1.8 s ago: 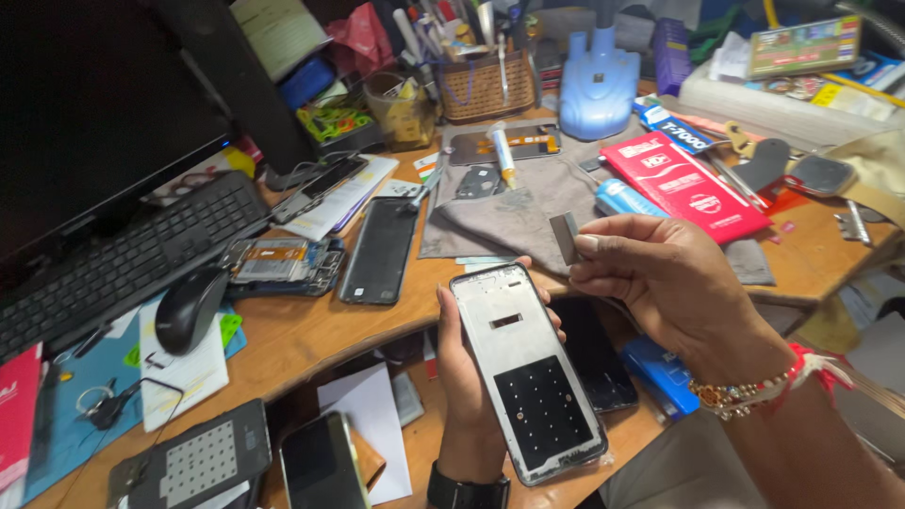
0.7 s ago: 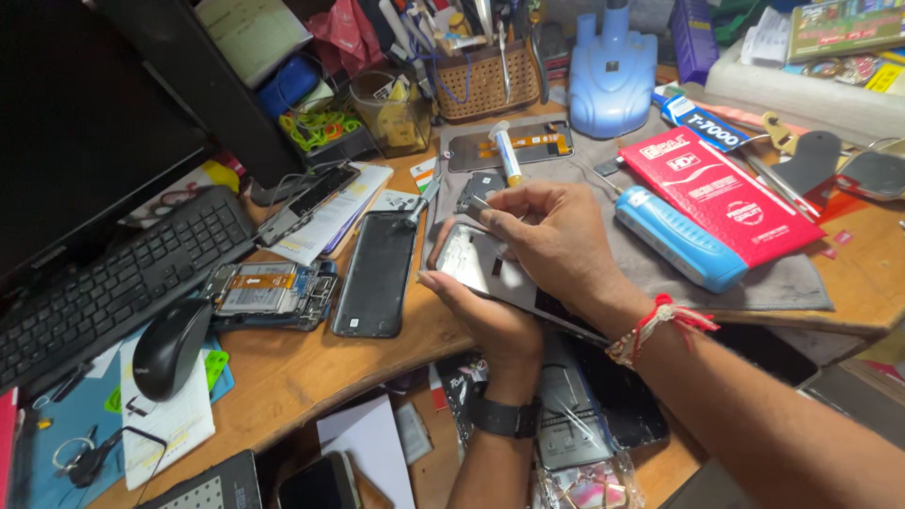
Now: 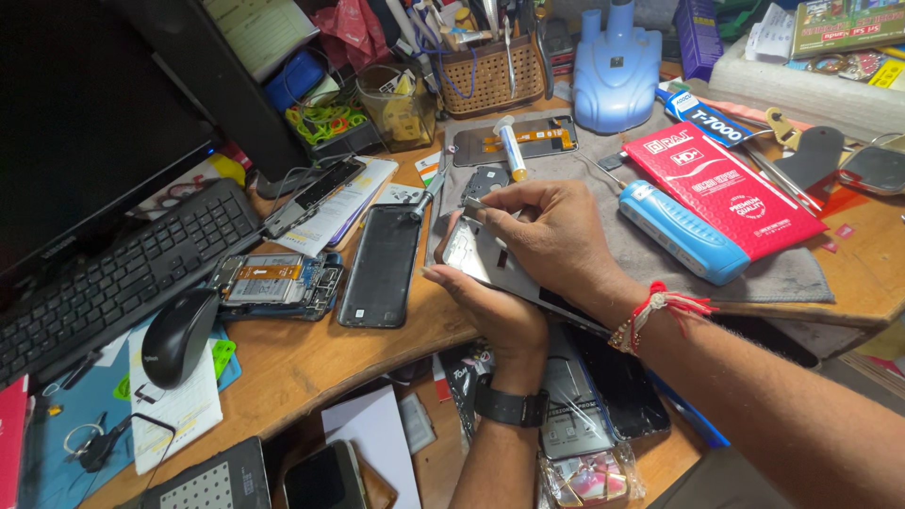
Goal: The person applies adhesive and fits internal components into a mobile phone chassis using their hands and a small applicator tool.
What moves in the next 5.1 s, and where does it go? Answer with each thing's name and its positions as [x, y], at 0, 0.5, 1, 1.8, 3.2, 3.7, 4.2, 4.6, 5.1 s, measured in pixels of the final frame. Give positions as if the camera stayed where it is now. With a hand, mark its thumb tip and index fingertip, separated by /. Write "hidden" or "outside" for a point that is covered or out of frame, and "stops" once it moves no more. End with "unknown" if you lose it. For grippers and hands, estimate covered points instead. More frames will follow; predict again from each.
silver phone chassis: [520, 280] [501, 279] [516, 280] [505, 280] [507, 286] [498, 282] [505, 287] stops
small metal razor blade: [474, 208] [468, 218] [474, 210] [465, 227] [470, 220] stops
left hand: [429, 274]/[458, 219] [432, 273]/[460, 216] [432, 276]/[460, 221] [430, 275]/[459, 218] [430, 283]/[460, 223] [431, 282]/[460, 225] [434, 283]/[467, 227] stops
right hand: [486, 215]/[485, 206] [479, 232]/[479, 215] [487, 218]/[485, 211] [485, 241]/[478, 228] [482, 231]/[479, 224] stops

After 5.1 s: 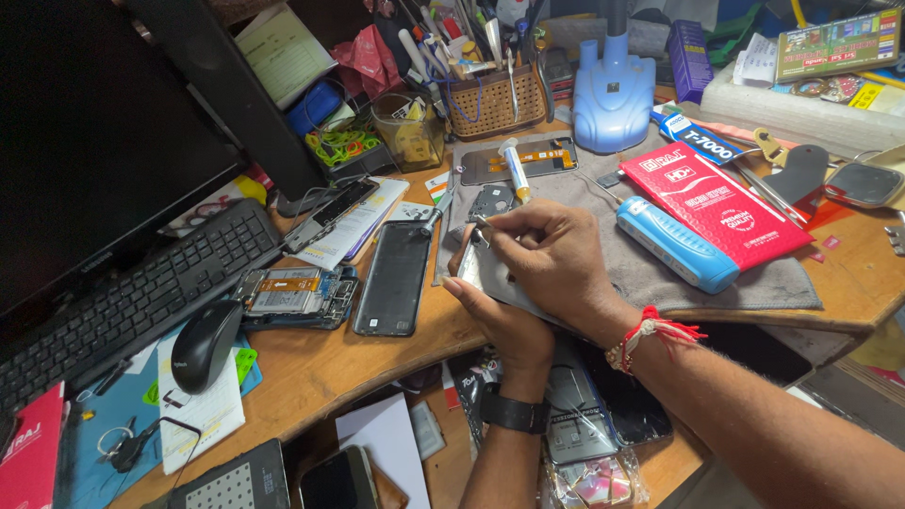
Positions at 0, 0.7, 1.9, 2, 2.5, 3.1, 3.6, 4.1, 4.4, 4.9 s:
silver phone chassis: [516, 293] [518, 291] [515, 295] [539, 290] [543, 290] [524, 295] [506, 294] [511, 287] [513, 290] [518, 275]
small metal razor blade: [482, 226] [485, 224] [482, 253] [524, 199] [518, 204] [491, 225] [487, 242] [491, 235] [491, 232] [497, 229]
left hand: [446, 287]/[476, 238] [447, 285]/[480, 240] [447, 287]/[477, 236] [451, 287]/[480, 235] [455, 284]/[480, 234] [448, 290]/[483, 231] [449, 289]/[476, 234] [449, 283]/[483, 226] [449, 286]/[483, 229] [452, 284]/[495, 230]
right hand: [494, 236]/[489, 229] [494, 231]/[492, 225] [504, 255]/[497, 247] [535, 207]/[538, 180] [515, 206]/[509, 205] [502, 232]/[502, 226] [495, 246]/[498, 236] [507, 246]/[506, 236] [502, 242]/[502, 232] [497, 273]/[495, 261]

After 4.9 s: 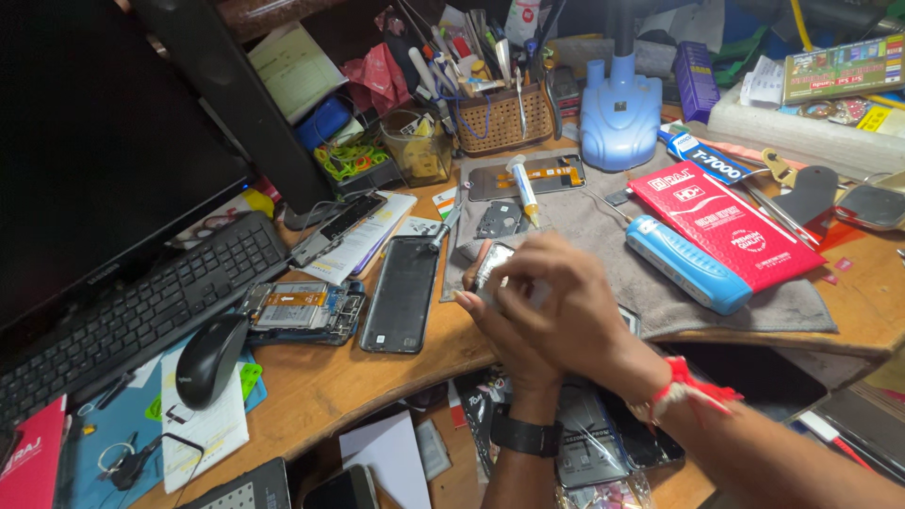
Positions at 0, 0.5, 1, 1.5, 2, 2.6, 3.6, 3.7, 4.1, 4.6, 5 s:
silver phone chassis: [523, 291] [538, 308] [534, 293] [535, 309] [535, 308] [518, 304] [519, 305] [518, 307] [526, 295] stops
small metal razor blade: [503, 245] [508, 243] [505, 243] [502, 243] [510, 240] [493, 263] [499, 267] [497, 269] [480, 289] [492, 271] [490, 274]
left hand: [458, 299]/[501, 245] [457, 302]/[490, 243] [456, 297]/[519, 241] [454, 305]/[488, 244] [454, 304]/[491, 243] [453, 303]/[487, 244] [456, 299]/[496, 243] [454, 298]/[496, 244] [455, 305]/[503, 253] [453, 290]/[502, 238] [456, 290]/[503, 238]
right hand: [503, 289]/[501, 277] [518, 251]/[519, 244] [508, 295]/[503, 283] [513, 251]/[514, 244] [521, 248]/[521, 240] [508, 273]/[514, 265] [510, 280]/[513, 271] [507, 279]/[513, 270] [495, 305]/[496, 289] [502, 284]/[505, 275] [502, 287]/[505, 278]

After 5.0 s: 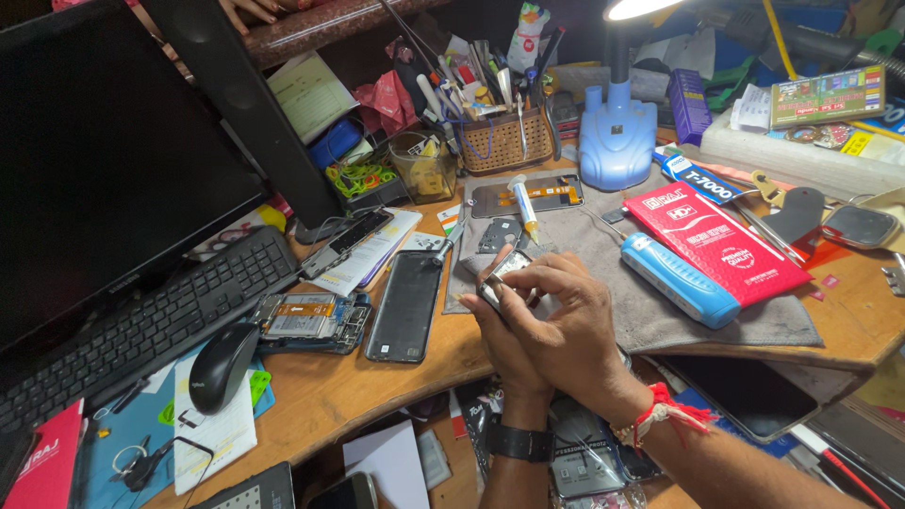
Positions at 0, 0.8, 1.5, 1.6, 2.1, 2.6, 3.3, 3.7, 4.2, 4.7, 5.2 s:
silver phone chassis: [526, 300] [540, 336] [520, 330] [521, 330] [522, 337] [530, 335] [528, 335] [527, 335] [524, 338] [517, 331] [512, 342]
small metal razor blade: [492, 281] [515, 251] [507, 250] [506, 249] [501, 258] [510, 250] [507, 249] [509, 257] [505, 251] stops
left hand: [460, 297]/[505, 248] [467, 271]/[525, 246] [472, 255]/[531, 246] [472, 255]/[531, 243] [479, 254]/[529, 252] [477, 252]/[528, 249] [480, 254]/[528, 252] [478, 255]/[525, 260] [480, 255]/[525, 257] [468, 255]/[527, 246] [484, 251]/[528, 265]
right hand: [503, 293]/[506, 285] [521, 259]/[518, 254] [510, 258]/[513, 256] [511, 259]/[514, 255] [509, 272]/[511, 259] [517, 260]/[519, 253] [512, 257]/[515, 253] [520, 263]/[520, 257] [513, 258]/[515, 251] [517, 284]/[511, 278] [514, 256]/[517, 247]

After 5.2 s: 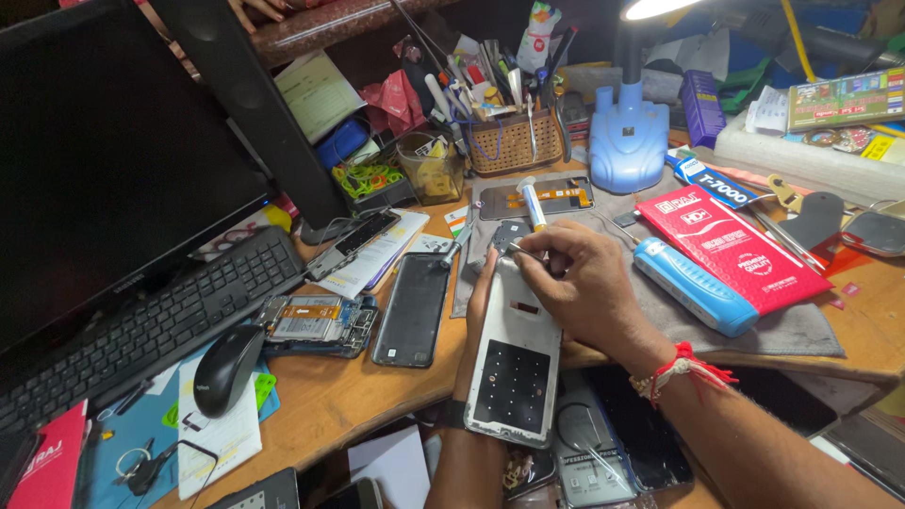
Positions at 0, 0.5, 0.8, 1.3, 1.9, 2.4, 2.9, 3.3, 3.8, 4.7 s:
right hand: [521, 259]/[524, 250] [520, 262]/[521, 250] [518, 268]/[520, 259] [531, 262]/[533, 254] [524, 259]/[526, 248] [517, 310]/[517, 302] [528, 270]/[531, 262] [522, 266]/[524, 260] [523, 268]/[523, 264] [524, 269]/[526, 257]

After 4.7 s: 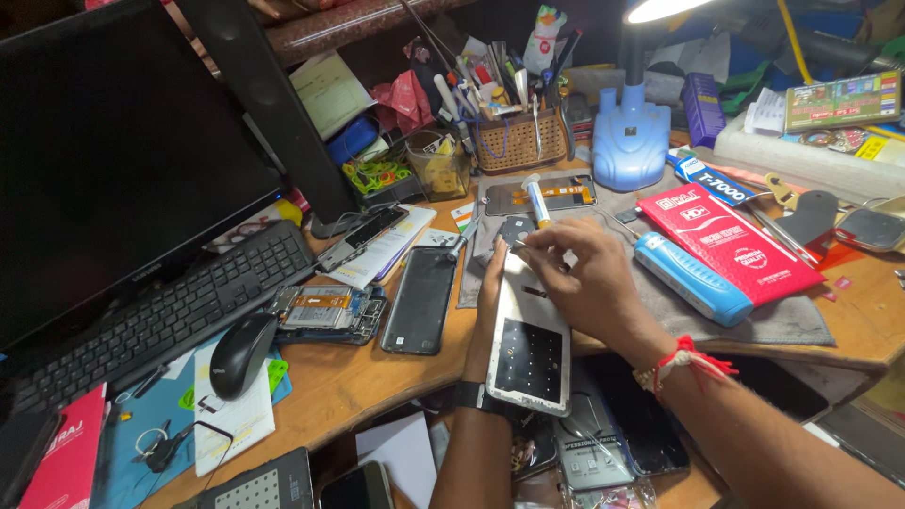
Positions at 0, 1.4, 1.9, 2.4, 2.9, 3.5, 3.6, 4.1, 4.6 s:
small metal razor blade: [518, 245] hidden [502, 286] [492, 314] [482, 345] [486, 358] [481, 360] [472, 371] [467, 367]
right hand: [528, 257]/[531, 246] [501, 383]/[503, 371] [518, 296]/[518, 286] [508, 354]/[512, 342] [490, 357]/[498, 345] [493, 368]/[498, 355] [490, 368]/[495, 355] [484, 379]/[489, 361] [480, 377]/[484, 360]

